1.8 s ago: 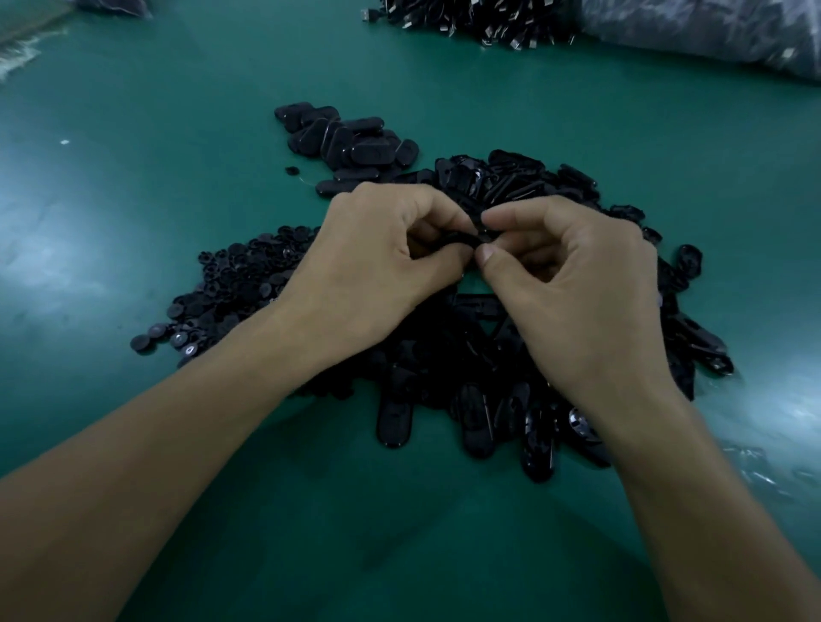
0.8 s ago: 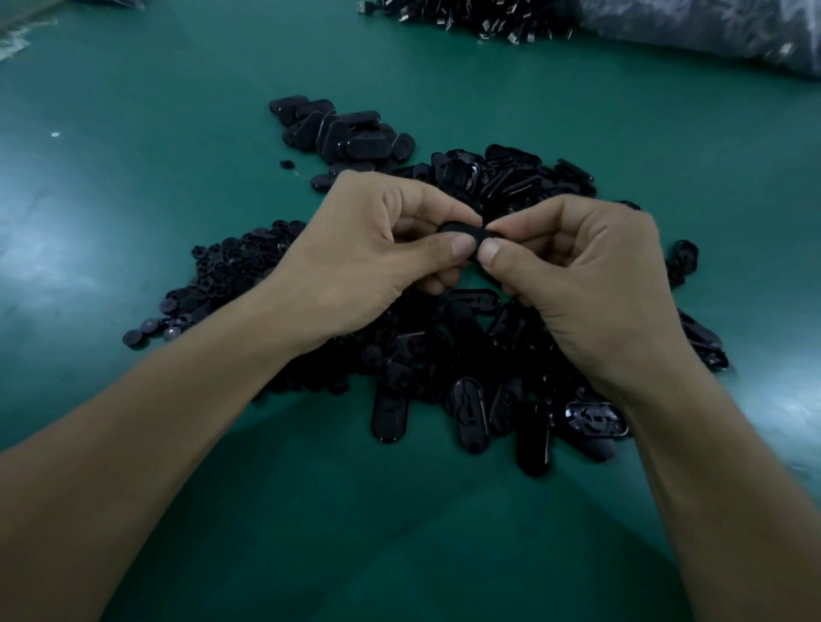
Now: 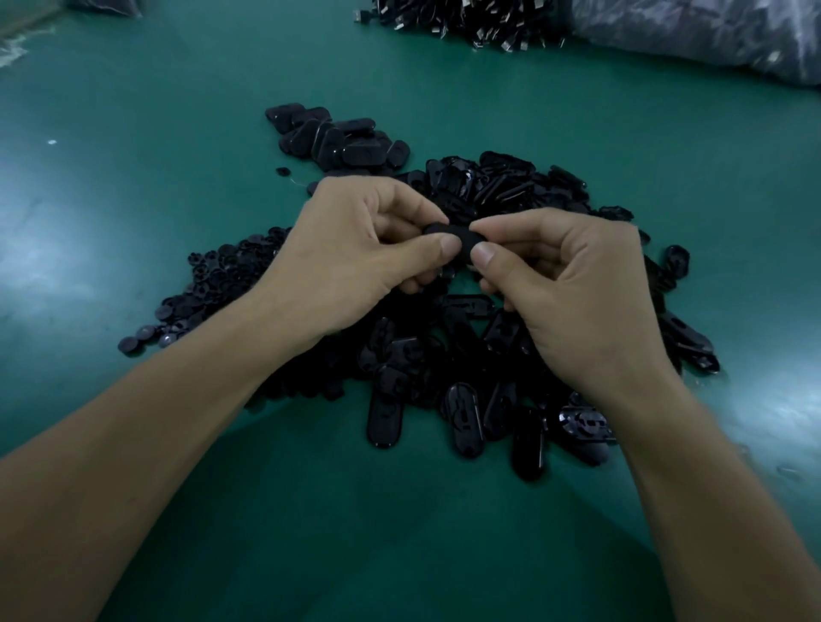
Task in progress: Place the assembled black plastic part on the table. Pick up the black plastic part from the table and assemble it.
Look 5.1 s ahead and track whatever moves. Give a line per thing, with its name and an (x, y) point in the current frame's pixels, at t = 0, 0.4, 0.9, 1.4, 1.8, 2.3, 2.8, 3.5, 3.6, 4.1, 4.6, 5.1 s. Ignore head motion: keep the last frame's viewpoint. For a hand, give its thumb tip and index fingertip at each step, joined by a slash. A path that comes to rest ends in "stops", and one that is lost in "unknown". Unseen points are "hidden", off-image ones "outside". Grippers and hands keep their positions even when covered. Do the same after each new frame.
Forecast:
black oval plastic shell: (453, 239) (373, 148) (361, 149) (361, 145) stops
black oval plastic shell: hidden hidden hidden (503, 263) (494, 223) (480, 227) (472, 224) (337, 137) (333, 137) (341, 149) (338, 149) (418, 189)
left hand: (455, 240)/(446, 232) (355, 152)/(361, 147) (345, 128)/(350, 140) (374, 114)/(368, 129) (449, 207)/(460, 200) (453, 231)/(466, 223) (471, 242)/(489, 214) (355, 132)/(356, 123) (352, 129)/(349, 121) (360, 146)/(344, 134) (354, 145)/(340, 134) (423, 189)/(409, 174)
right hand: (475, 244)/(471, 223) (494, 263)/(497, 240) (492, 267)/(507, 246) (497, 262)/(505, 268) (523, 211)/(512, 240) (505, 215)/(490, 247) (490, 202)/(490, 213) (327, 298)/(337, 283) (339, 291)/(338, 286) (354, 305)/(356, 290) (341, 293)/(338, 283) (480, 230)/(478, 212)

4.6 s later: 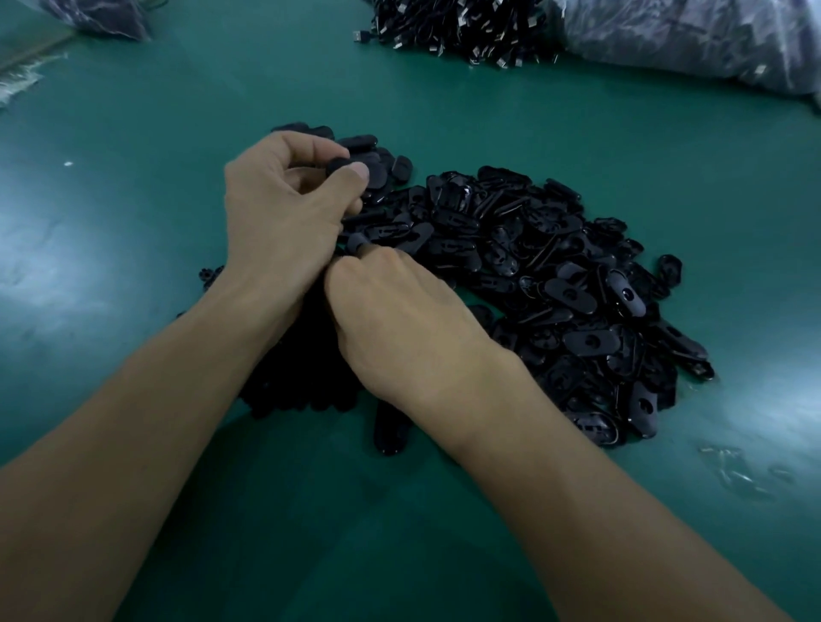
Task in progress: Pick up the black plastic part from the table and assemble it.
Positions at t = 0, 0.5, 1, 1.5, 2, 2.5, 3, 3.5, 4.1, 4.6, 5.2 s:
black oval plastic shell: (344, 171) (421, 207) (464, 232) (458, 227) (460, 225) (468, 235) (477, 243) (478, 255) (468, 259) (473, 263) (469, 268)
small round black button: hidden (482, 240) (501, 241) (510, 242) (516, 234) (497, 243) hidden hidden hidden hidden hidden
left hand: (359, 167)/(346, 157) (425, 208)/(411, 194) (456, 240)/(454, 209) (451, 241)/(450, 208) (453, 237)/(451, 207) (461, 253)/(464, 216) (470, 260)/(474, 226) (472, 269)/(478, 241) (468, 269)/(471, 248) (473, 272)/(471, 244) (471, 280)/(473, 256)
right hand: (348, 307)/(345, 298) (480, 246)/(478, 230) (501, 252)/(508, 233) (507, 250)/(508, 233) (524, 253)/(530, 235) (497, 250)/(499, 237) (486, 249)/(525, 236) (482, 256)/(529, 262) (480, 254)/(490, 241) (476, 269)/(483, 263) (472, 271)/(487, 269)

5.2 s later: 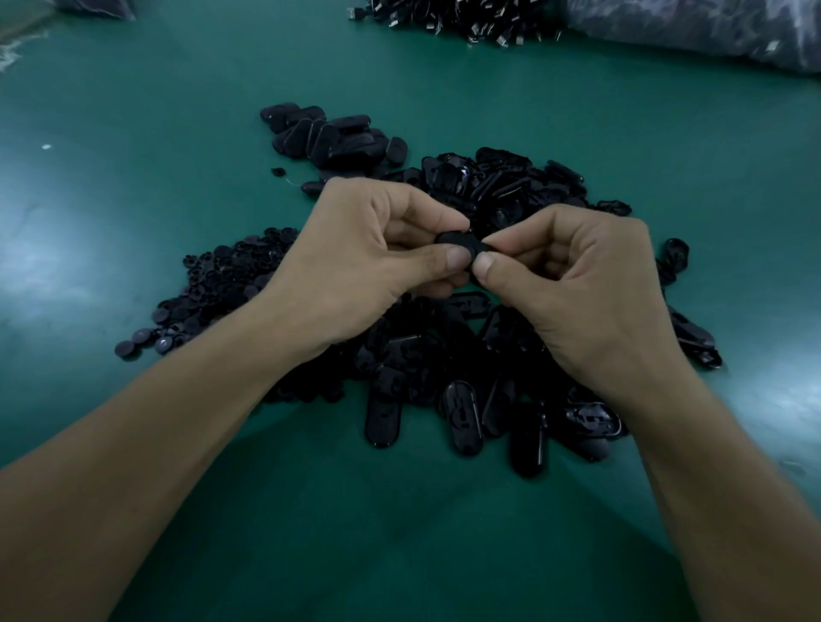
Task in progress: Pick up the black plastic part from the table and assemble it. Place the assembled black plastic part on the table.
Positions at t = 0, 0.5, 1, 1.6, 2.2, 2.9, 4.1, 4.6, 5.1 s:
black oval plastic shell: (463, 247) (463, 247) (397, 168) (350, 141) (352, 139) stops
black oval plastic shell: hidden hidden hidden hidden (493, 239) (475, 216) (437, 210) (366, 160) (389, 171)
left hand: (467, 263)/(469, 238) (465, 257)/(460, 241) (389, 166)/(384, 157) (346, 133)/(333, 135) (441, 194)/(447, 198) (455, 217)/(454, 214) (437, 193)/(421, 197) (354, 149)/(355, 145) (377, 170)/(374, 158)
right hand: (469, 254)/(483, 251) (471, 256)/(478, 245) (505, 252)/(501, 232) (482, 271)/(485, 230) (515, 232)/(498, 243) (503, 224)/(498, 184) (465, 241)/(465, 215) (328, 296)/(342, 286) (385, 227)/(369, 229)

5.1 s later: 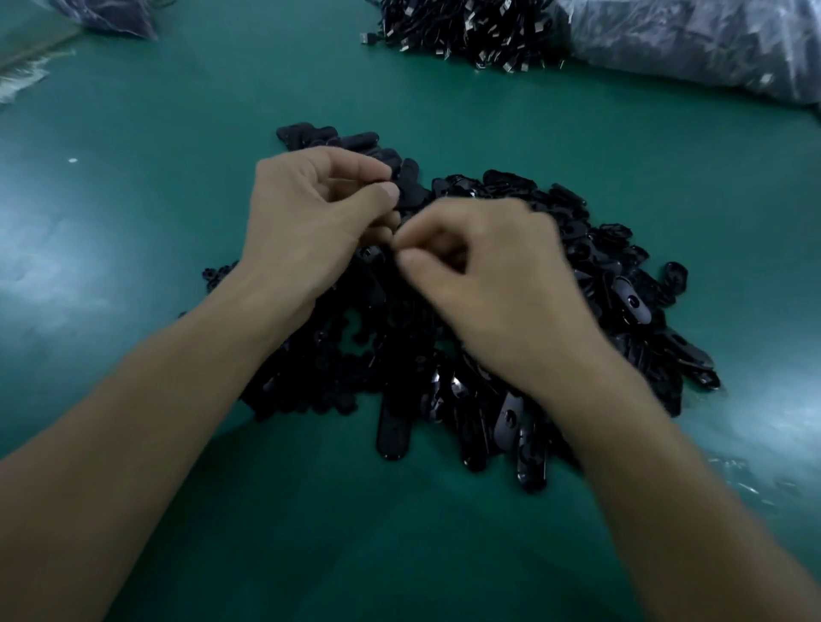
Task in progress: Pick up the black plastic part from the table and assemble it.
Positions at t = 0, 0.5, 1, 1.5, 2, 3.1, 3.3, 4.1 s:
black oval plastic shell: (404, 194) (461, 236) (475, 245) (480, 251) (480, 261) (474, 265) stops
small round black button: (396, 250) (493, 241) (494, 245) hidden hidden hidden hidden hidden
left hand: (392, 192)/(390, 182) (453, 251)/(452, 221) (461, 263)/(466, 230) (466, 269)/(474, 236) (468, 281)/(486, 256) (468, 268)/(468, 242) stops
right hand: (401, 248)/(385, 249) (487, 248)/(492, 238) (489, 248)/(522, 227) (478, 262)/(515, 245) (478, 266)/(510, 267) (478, 270)/(485, 255) stops

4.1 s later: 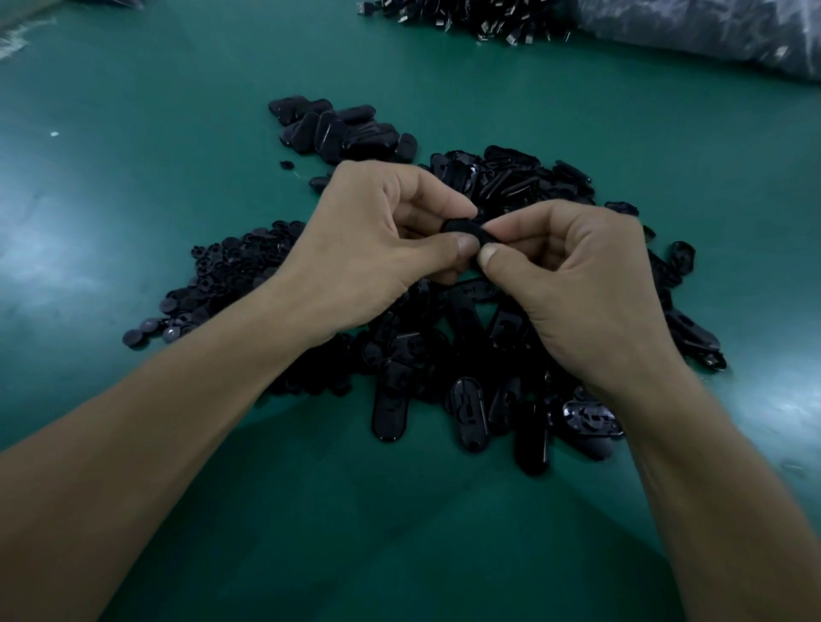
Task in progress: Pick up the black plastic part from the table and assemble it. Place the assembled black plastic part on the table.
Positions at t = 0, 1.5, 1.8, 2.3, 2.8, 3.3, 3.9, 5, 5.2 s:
black oval plastic shell: (468, 236) (360, 138) stops
black oval plastic shell: hidden (484, 287) (478, 270) (473, 237) (473, 224) (449, 232) (353, 128) (443, 217) (454, 224)
left hand: (469, 247)/(471, 222) (356, 132)/(340, 126) (396, 116)/(390, 129) (466, 216)/(464, 250) (451, 207)/(474, 220) (467, 219)/(470, 215) (363, 122)/(348, 130) (440, 219)/(439, 198) (455, 227)/(453, 204)
right hand: (474, 245)/(479, 234) (467, 287)/(464, 254) (482, 273)/(487, 267) (481, 242)/(492, 212) (494, 225)/(502, 200) (491, 222)/(489, 181) (311, 292)/(331, 276) (509, 206)/(499, 193) (504, 212)/(497, 197)

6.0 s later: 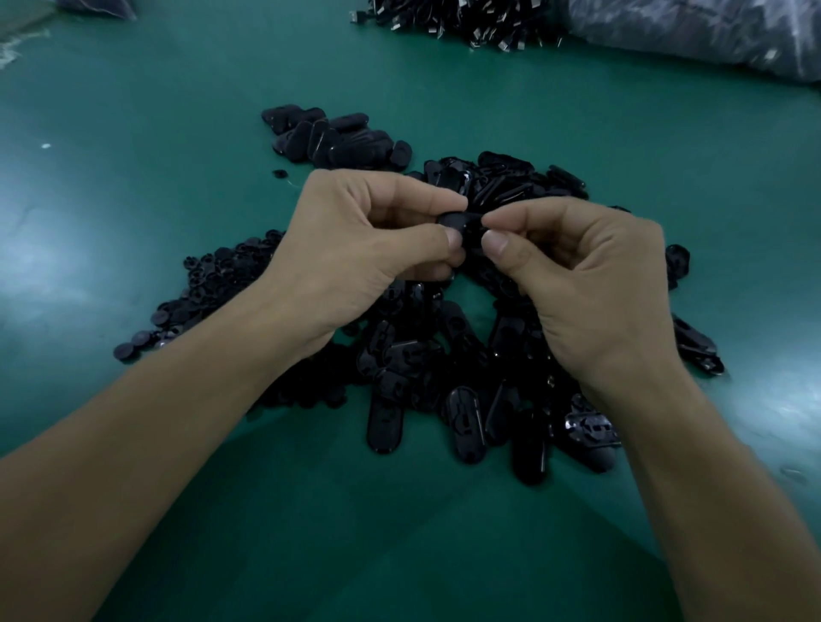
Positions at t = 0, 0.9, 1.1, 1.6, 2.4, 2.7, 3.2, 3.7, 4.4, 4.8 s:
black oval plastic shell: (466, 228) (476, 235) (476, 238) (452, 232) (470, 234) (468, 246) (470, 244) (462, 245) (349, 136) (351, 128)
left hand: (456, 246)/(463, 215) (467, 256)/(476, 223) (467, 258)/(476, 226) (464, 244)/(453, 222) (470, 248)/(472, 222) (471, 261)/(476, 232) (469, 259)/(476, 237) (459, 251)/(461, 238) (340, 130)/(338, 126) (351, 127)/(340, 125)
right hand: (477, 236)/(483, 219) (481, 237)/(518, 222) (480, 241)/(521, 226) (468, 248)/(482, 249) (477, 241)/(484, 229) (474, 255)/(486, 244) (475, 251)/(485, 247) (475, 254)/(476, 233) (506, 261)/(518, 230) (474, 280)/(500, 259)

